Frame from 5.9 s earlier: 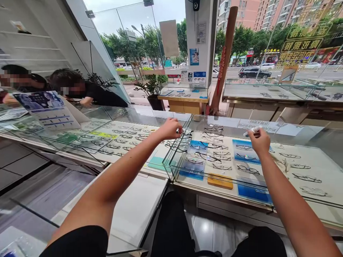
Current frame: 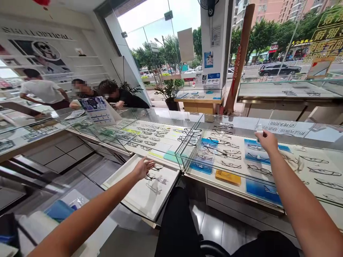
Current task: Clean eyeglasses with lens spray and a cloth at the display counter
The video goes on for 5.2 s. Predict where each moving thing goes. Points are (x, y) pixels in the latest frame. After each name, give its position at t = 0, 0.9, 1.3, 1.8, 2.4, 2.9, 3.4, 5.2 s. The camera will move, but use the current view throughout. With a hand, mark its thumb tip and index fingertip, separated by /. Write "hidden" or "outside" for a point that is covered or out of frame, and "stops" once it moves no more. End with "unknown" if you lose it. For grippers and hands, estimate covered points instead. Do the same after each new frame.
small white spray bottle: (259, 132) (258, 131) (257, 130) (256, 130) (256, 129) (257, 129) (260, 130) (268, 135)
dark thin-framed eyeglasses: (153, 173) (169, 131) (194, 119) (198, 120) (198, 124) stops
left hand: (150, 155)/(155, 160) (158, 112)/(171, 118) (187, 102)/(193, 108) (193, 107)/(197, 111) (196, 108)/(200, 115) (201, 113)/(202, 116) (182, 196)/(185, 191) (177, 121)/(180, 123)
right hand: (256, 133)/(258, 136) (254, 132)/(256, 135) (253, 131)/(255, 134) (252, 131)/(253, 133) (252, 130)/(253, 132) (252, 131)/(254, 133) (255, 132)/(258, 133) (261, 135)/(267, 134)

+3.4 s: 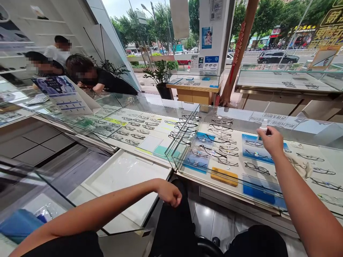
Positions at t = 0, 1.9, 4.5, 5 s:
small white spray bottle: (264, 128) (272, 134) (260, 131) (260, 132)
dark-rimmed eyeglasses: hidden (172, 123) (193, 109) (195, 111)
left hand: (172, 206)/(177, 200) (168, 112)/(171, 115) (192, 93)/(191, 96) (199, 95)/(197, 101)
right hand: (258, 130)/(260, 131) (264, 134)/(270, 133) (251, 132)/(257, 136) (251, 131)/(257, 136)

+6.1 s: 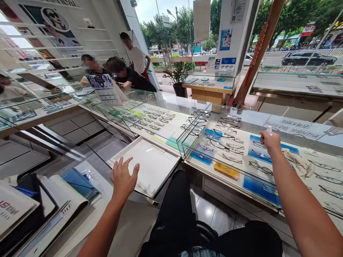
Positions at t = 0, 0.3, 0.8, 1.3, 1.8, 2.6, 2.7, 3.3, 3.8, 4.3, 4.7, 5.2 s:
white drawer with glass front: (145, 166) (146, 163) (156, 154) (161, 150) (158, 149) (157, 144) (157, 145) (158, 145) (160, 139) stops
left hand: (136, 162)/(132, 158) (139, 160)/(128, 155) (155, 144)/(141, 142) (167, 137)/(158, 131) (182, 147)/(170, 131) (179, 136)/(159, 134) (179, 136)/(159, 133) (178, 137)/(166, 132) (187, 132)/(189, 131) (189, 131)/(190, 135) (197, 133)/(200, 129) (218, 139)/(217, 141)

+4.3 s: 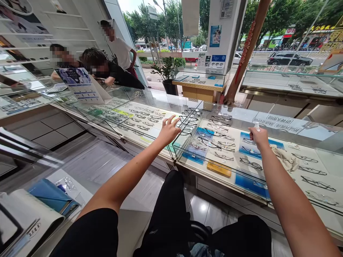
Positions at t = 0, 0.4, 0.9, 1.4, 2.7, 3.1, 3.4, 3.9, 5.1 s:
left hand: (181, 131)/(182, 136) (189, 133)/(192, 129) (210, 138)/(210, 140) (213, 133)/(213, 136) (219, 129)/(218, 127) (221, 128)/(219, 127) (224, 128)/(220, 127) (222, 128)/(220, 127) (242, 111)/(237, 116)

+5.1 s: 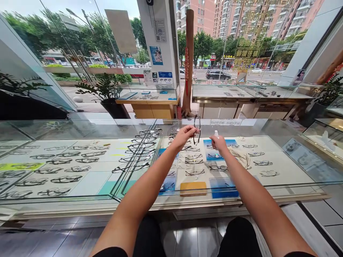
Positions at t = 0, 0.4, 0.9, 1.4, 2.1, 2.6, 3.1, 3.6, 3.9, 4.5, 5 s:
small white spray bottle: (216, 136) (209, 132) (199, 130) (182, 124) (182, 124) (182, 124) (182, 124) (182, 124) (182, 124) (182, 124) hidden
black round-framed eyeglasses: (197, 130) (197, 132) (198, 134) (201, 136) (193, 128) (193, 127) (192, 127) (193, 127) (193, 128) (197, 128) (187, 124)
small white price sticker: hidden hidden hidden (202, 137) (193, 132) (193, 132) (200, 127) (211, 118) (210, 118) (213, 113) (208, 120)
left hand: (198, 127)/(196, 131) (197, 131)/(196, 134) (198, 134)/(199, 136) (199, 135)/(198, 138) (194, 128)/(191, 131) (194, 129)/(193, 129) (193, 129)/(192, 131) (193, 131)/(193, 133) (194, 131)/(193, 132) (196, 132)/(195, 133) (190, 126)/(189, 128)
right hand: (209, 136)/(216, 140) (205, 127)/(207, 131) (194, 133)/(195, 130) (191, 138)/(191, 126) (194, 131)/(196, 133) (195, 130)/(195, 132) (199, 126)/(200, 129) (210, 121)/(215, 119) (206, 124)/(214, 118) (201, 130)/(211, 118) (207, 134)/(207, 124)

